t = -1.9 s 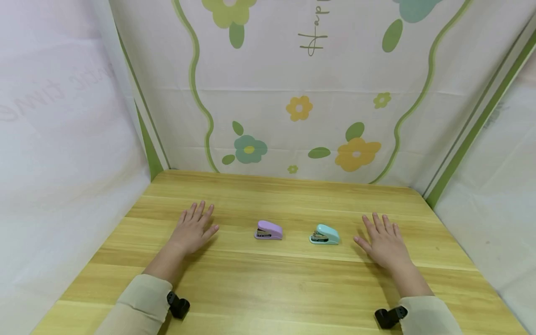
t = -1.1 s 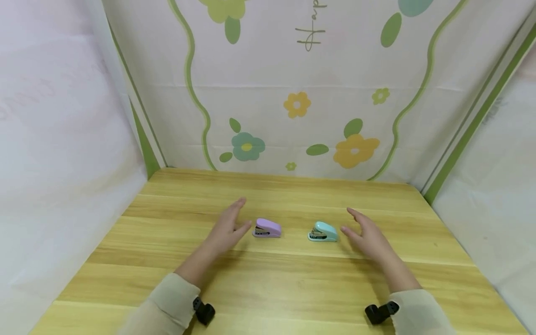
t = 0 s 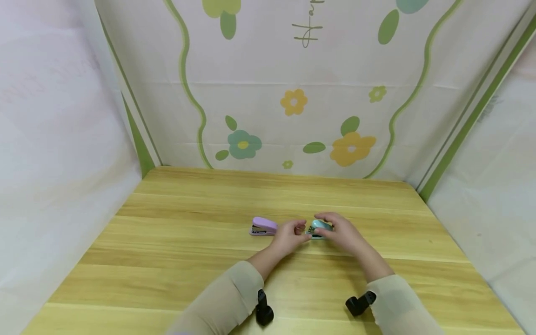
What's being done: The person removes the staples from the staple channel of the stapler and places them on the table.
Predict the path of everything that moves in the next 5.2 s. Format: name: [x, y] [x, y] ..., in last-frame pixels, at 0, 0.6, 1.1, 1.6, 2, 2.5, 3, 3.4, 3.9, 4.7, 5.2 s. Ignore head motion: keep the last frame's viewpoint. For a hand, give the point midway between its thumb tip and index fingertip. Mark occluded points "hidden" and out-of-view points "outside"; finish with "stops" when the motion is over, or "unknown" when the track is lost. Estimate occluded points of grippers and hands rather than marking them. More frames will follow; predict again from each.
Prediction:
light blue stapler: [319, 229] [320, 228] [323, 230] [327, 230] [329, 230] [334, 231] [336, 231] [336, 231] [330, 233] [338, 228] [341, 227]
right hand: [316, 225] [315, 224] [324, 219] [336, 219] [342, 220] [353, 224] [356, 227] [364, 218] [334, 230] [321, 236] [320, 232]

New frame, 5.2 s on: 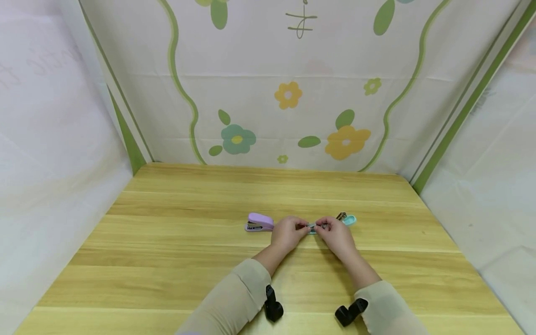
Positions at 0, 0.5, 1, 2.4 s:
silver strip of staples: [313, 225] [315, 225] [331, 238] hidden
right hand: [316, 227] [320, 225] [335, 239] unknown

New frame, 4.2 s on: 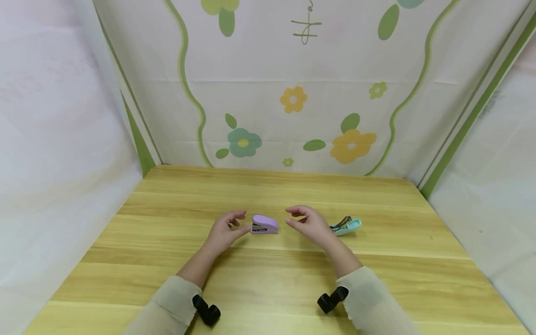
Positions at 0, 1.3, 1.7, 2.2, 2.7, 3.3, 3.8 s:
right hand: [286, 217] [253, 220] [260, 216] [279, 213] [290, 218] [293, 215] [272, 221]

